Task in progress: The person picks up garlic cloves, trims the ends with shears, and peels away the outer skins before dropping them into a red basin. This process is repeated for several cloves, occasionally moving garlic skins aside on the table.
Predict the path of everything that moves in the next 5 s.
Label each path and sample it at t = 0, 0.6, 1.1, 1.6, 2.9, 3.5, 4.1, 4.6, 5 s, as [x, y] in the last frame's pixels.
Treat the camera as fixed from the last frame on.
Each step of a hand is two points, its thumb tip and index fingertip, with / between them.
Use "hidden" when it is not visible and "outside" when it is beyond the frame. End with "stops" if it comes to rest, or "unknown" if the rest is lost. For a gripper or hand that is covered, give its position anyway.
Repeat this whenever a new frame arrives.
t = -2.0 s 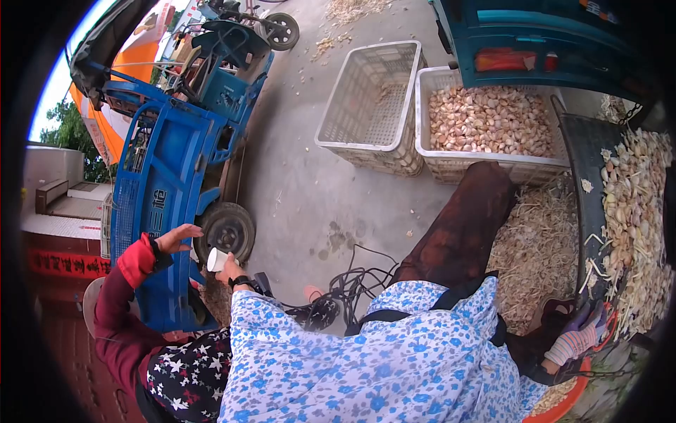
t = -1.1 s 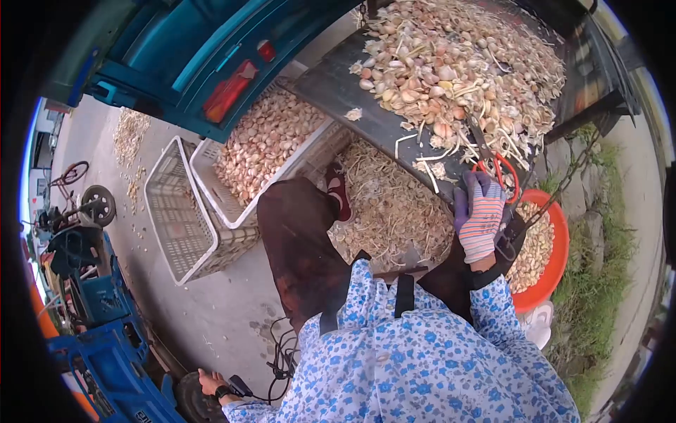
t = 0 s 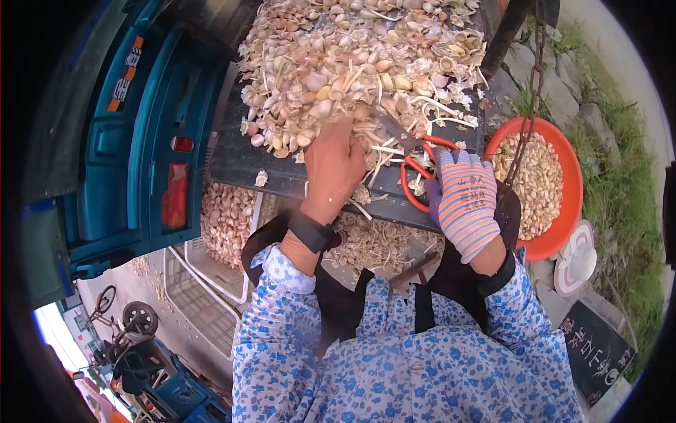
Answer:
tan garlic clove: hidden [353, 146] [375, 162] [382, 175] hidden hidden hidden hidden hidden
left hand: [357, 145]/[351, 132] [354, 147]/[352, 144] [365, 172]/[363, 155] [364, 184]/[368, 167] [251, 137]/[247, 124] [268, 159]/[267, 139] [270, 143]/[269, 138] [223, 179]/[220, 170] [277, 147]/[281, 135]
right hand: [436, 185]/[444, 153] [404, 158]/[411, 134] [375, 175]/[375, 153] [374, 187]/[374, 158] [310, 165]/[303, 145] [357, 164]/[344, 138] [434, 177]/[436, 143] [427, 178]/[427, 145] [434, 181]/[428, 137]

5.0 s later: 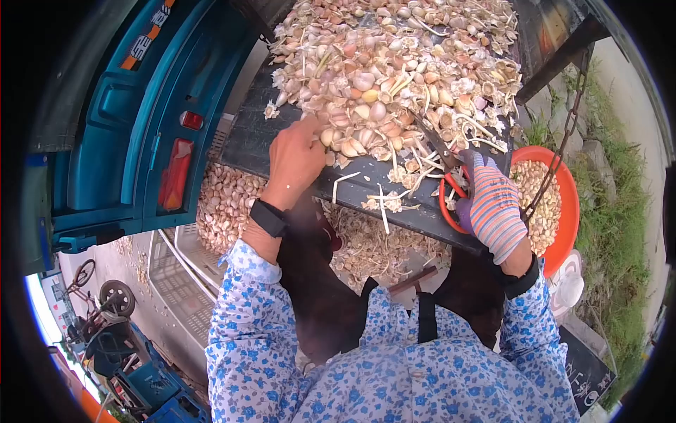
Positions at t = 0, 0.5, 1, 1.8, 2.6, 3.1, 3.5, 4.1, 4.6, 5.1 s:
red-handled shears: [451, 164] [489, 172] [443, 186] [423, 250] [421, 250] [416, 269] [446, 218] [445, 210] [439, 204] [451, 193]
white garlic clove: hidden [361, 139] [424, 211] [378, 205] [380, 211] [371, 220] hidden hidden hidden hidden
yellowish garlic clove: hidden hidden hidden hidden hidden hidden hidden hidden [404, 223] [411, 239]
left hand: [313, 139]/[318, 126] [345, 145]/[350, 121] [414, 217]/[421, 194] [367, 208]/[374, 187] [374, 216]/[374, 197] [366, 219]/[369, 208] [230, 206]/[221, 196] [343, 135]/[339, 125] [404, 228]/[406, 216] [410, 243]/[414, 230]
right hand: [467, 198]/[468, 155] [505, 218]/[489, 189] [435, 221]/[457, 170] [412, 288]/[434, 230] [409, 285]/[430, 229] [393, 297]/[408, 243] [441, 230]/[434, 220] [436, 226]/[434, 207] [408, 234]/[430, 180] [435, 212]/[430, 192]

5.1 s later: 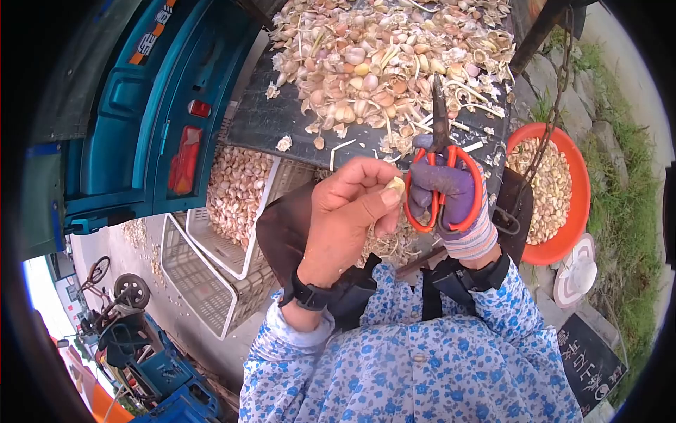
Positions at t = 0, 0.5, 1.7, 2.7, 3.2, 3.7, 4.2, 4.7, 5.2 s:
red-handled shears: [441, 149] [478, 137] [471, 152] [474, 155] [467, 157] [436, 176] [481, 162] [489, 150] [492, 147]
handful of garlic cloves: hidden hidden [349, 61] [355, 79] [358, 90] [578, 106] hidden hidden hidden
left hand: [394, 190]/[398, 177] [331, 120]/[331, 114] [347, 57]/[352, 53] [361, 85]/[361, 82] [354, 83]/[360, 66] [592, 80]/[582, 86] [421, 59]/[425, 57] [418, 54]/[423, 47] [440, 57]/[439, 55]
right hand: [421, 162]/[419, 148] [446, 151]/[461, 130] [442, 168]/[456, 151] [452, 172]/[459, 147] [441, 174]/[455, 165] [429, 175]/[430, 172] [472, 167]/[469, 164] [473, 158]/[472, 148] [472, 157]/[476, 149]

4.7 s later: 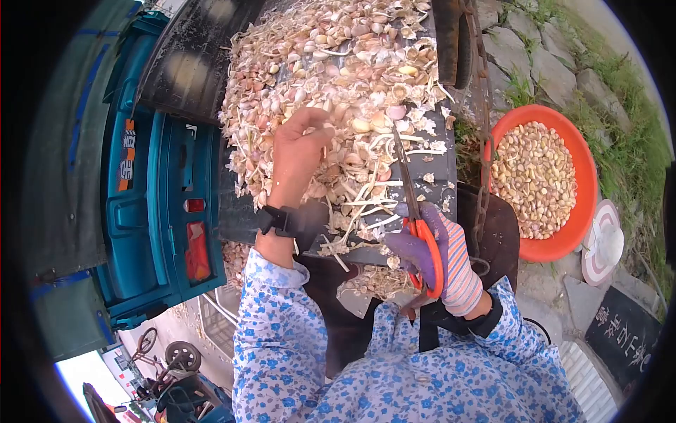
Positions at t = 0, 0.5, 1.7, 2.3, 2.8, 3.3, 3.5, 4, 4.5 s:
red-handled shears: [415, 216] [416, 212] [387, 214] [429, 237] [425, 263] [440, 247] [454, 236] [394, 195] [389, 189]
few pale garlic cloves: hidden hidden [342, 250] [305, 249] [412, 197] hidden hidden hidden hidden
left hand: [326, 131]/[330, 118] [350, 122]/[350, 118] [309, 232]/[350, 226] [311, 247]/[313, 236] [413, 189]/[429, 166] [394, 182]/[395, 170] [390, 195]/[397, 189] [362, 220]/[367, 212] [354, 224]/[355, 205]
right hand: [392, 236]/[399, 217] [390, 236]/[401, 218] [363, 245]/[370, 202] [398, 258]/[413, 239] [402, 285]/[411, 267] [418, 269]/[425, 252] [424, 257]/[434, 236] [368, 223]/[381, 181] [367, 221]/[376, 179]

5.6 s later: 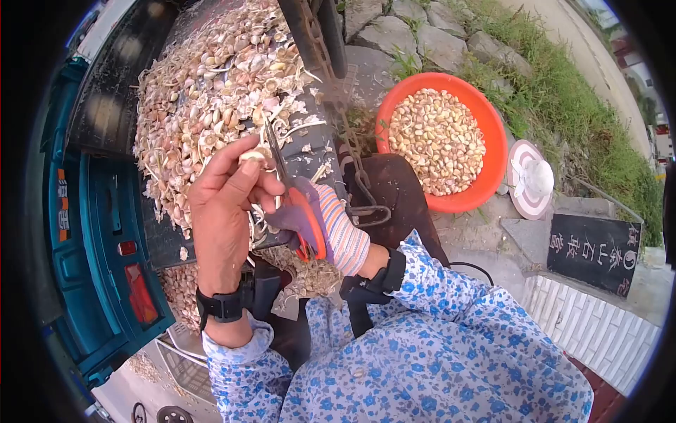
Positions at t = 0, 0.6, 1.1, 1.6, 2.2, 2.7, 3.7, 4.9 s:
red-handled shears: [289, 190] [275, 228] [276, 197] [283, 184] [247, 172] [249, 183] [220, 168] [295, 128]
pinkish garlic clove: hidden hidden hidden [213, 187] [230, 209] [236, 212] [228, 215] hidden
left hand: [251, 160]/[259, 138] [210, 200]/[208, 189] [226, 189]/[222, 172] [205, 190]/[205, 186] [214, 210]/[204, 191] [247, 221]/[248, 204] [202, 200]/[223, 190] [198, 213]/[196, 207]
right hand: [269, 213]/[275, 201] [272, 240]/[280, 254] [266, 220]/[276, 215] [270, 218]/[273, 185] [231, 209]/[235, 169] [236, 215]/[238, 176] [206, 205]/[214, 168] [297, 159]/[306, 118]

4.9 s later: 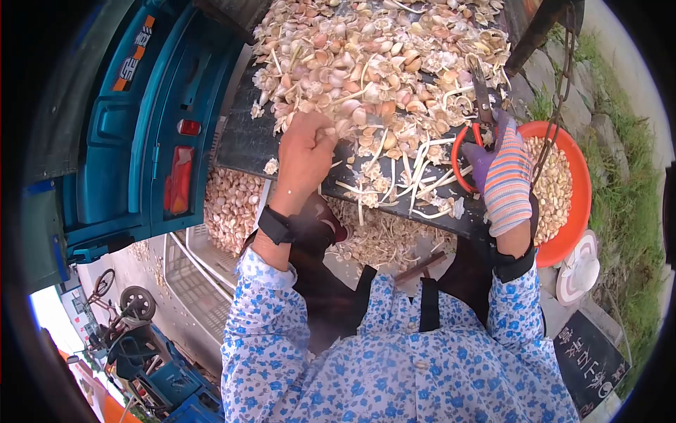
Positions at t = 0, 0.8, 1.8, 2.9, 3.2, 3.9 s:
red-handled shears: [486, 119] [474, 127] stops
pink-white garlic clove: hidden hidden hidden [392, 174] [335, 170] hidden
left hand: [329, 134]/[329, 127] [310, 182]/[323, 162] [342, 122]/[342, 110] [401, 179]/[401, 166] [331, 171]/[333, 156] [342, 111]/[348, 94]
right hand: [471, 149]/[497, 117] [468, 157]/[495, 133] [396, 168]/[387, 148] [399, 143]/[400, 146] [405, 139]/[405, 137] [371, 135]/[374, 117]

